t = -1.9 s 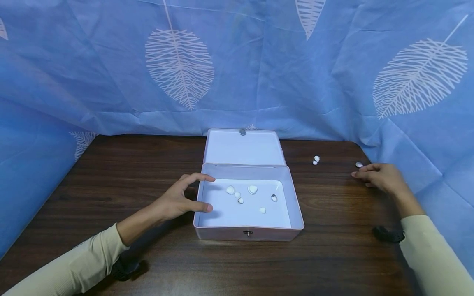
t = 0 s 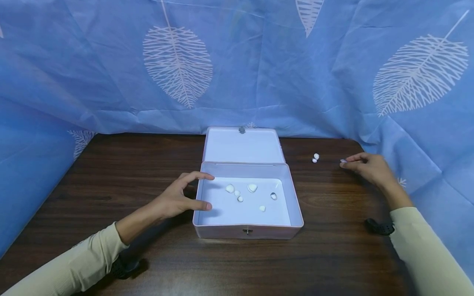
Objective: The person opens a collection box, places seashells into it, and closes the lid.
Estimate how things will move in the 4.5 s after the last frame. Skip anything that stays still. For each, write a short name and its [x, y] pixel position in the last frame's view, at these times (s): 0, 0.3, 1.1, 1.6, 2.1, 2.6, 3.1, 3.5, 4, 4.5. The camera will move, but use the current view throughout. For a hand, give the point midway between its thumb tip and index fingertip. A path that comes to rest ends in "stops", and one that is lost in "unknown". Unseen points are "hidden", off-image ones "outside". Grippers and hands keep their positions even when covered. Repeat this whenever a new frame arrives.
grayish white seashell: [343, 161] [334, 161] [303, 160] [286, 161] [272, 169] [272, 204] stops
right hand: [350, 163] [340, 163] [307, 162] [291, 164] [276, 172] [274, 175] [286, 171] [307, 166] [328, 163] [330, 161]

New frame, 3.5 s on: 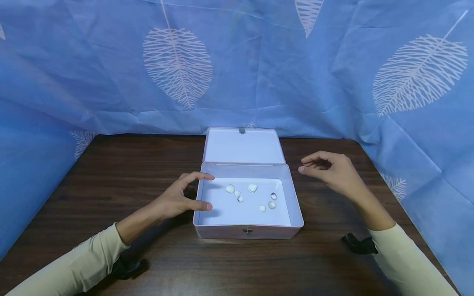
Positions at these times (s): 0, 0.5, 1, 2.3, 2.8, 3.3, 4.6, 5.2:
white seashell: [317, 156] [317, 156] [317, 156] [316, 157] [317, 158] [319, 156] [286, 161] [267, 171]
right hand: [307, 166] [328, 163] [330, 161] [323, 157] [323, 158] [324, 157] [290, 162] [273, 173]

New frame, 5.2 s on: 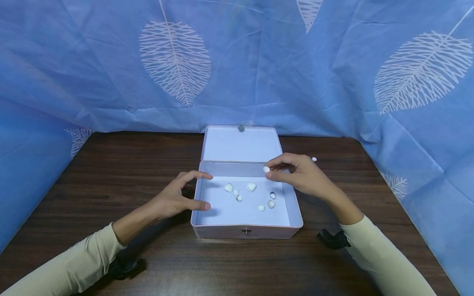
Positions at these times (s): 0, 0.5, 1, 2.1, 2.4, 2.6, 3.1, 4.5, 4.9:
white seashell: [267, 169] [259, 175] [256, 194] stops
small white seashell: [314, 159] [314, 159] [314, 159] [314, 159] [314, 159] [314, 159] [314, 159] [310, 158] [302, 158]
right hand: [273, 172] [264, 177] [278, 170] [318, 153] [321, 155] [321, 157] [319, 159] [316, 159] [309, 159]

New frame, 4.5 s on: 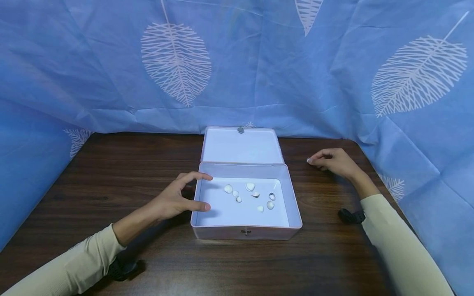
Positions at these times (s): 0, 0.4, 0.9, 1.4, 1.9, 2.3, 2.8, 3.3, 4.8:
small white seashell: [309, 160] [301, 159] [289, 158] [275, 164] [256, 178] stops
left hand: [217, 192] [217, 192] [217, 192] [217, 192] [216, 192] [217, 191] [212, 178] [200, 147] [206, 133]
right hand: [314, 160] [307, 160] [296, 160] [282, 165] [276, 168] [284, 165] [290, 155] [293, 143] [294, 131]

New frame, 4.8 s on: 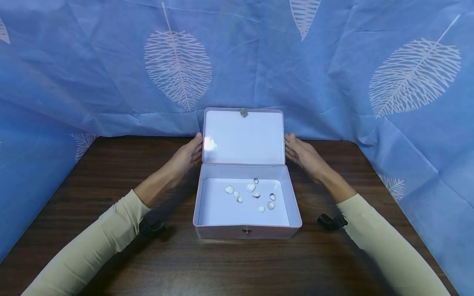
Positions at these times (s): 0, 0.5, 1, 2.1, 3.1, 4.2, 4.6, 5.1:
pink tin box with hinged lid: [246, 179] [246, 173] [245, 165] [245, 161] [246, 167] stops
left hand: [208, 136] [206, 129] [204, 124] [202, 118] [200, 129] [201, 143] [200, 147] [201, 154]
right hand: [293, 133] [292, 128] [291, 126] [295, 122] [306, 137] [302, 151] [303, 152] [302, 157]

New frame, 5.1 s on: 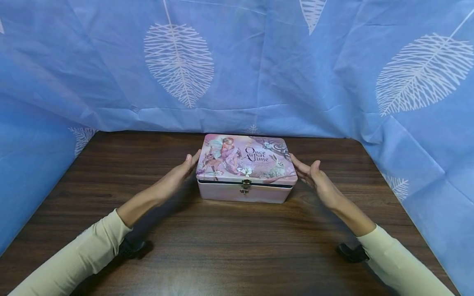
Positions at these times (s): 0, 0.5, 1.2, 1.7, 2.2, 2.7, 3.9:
left hand: [202, 152] [203, 156] [207, 160] [218, 171] [223, 180] [223, 179] [213, 167]
right hand: [305, 156] [303, 161] [292, 164] [274, 186] [256, 215] [252, 223] [288, 175]

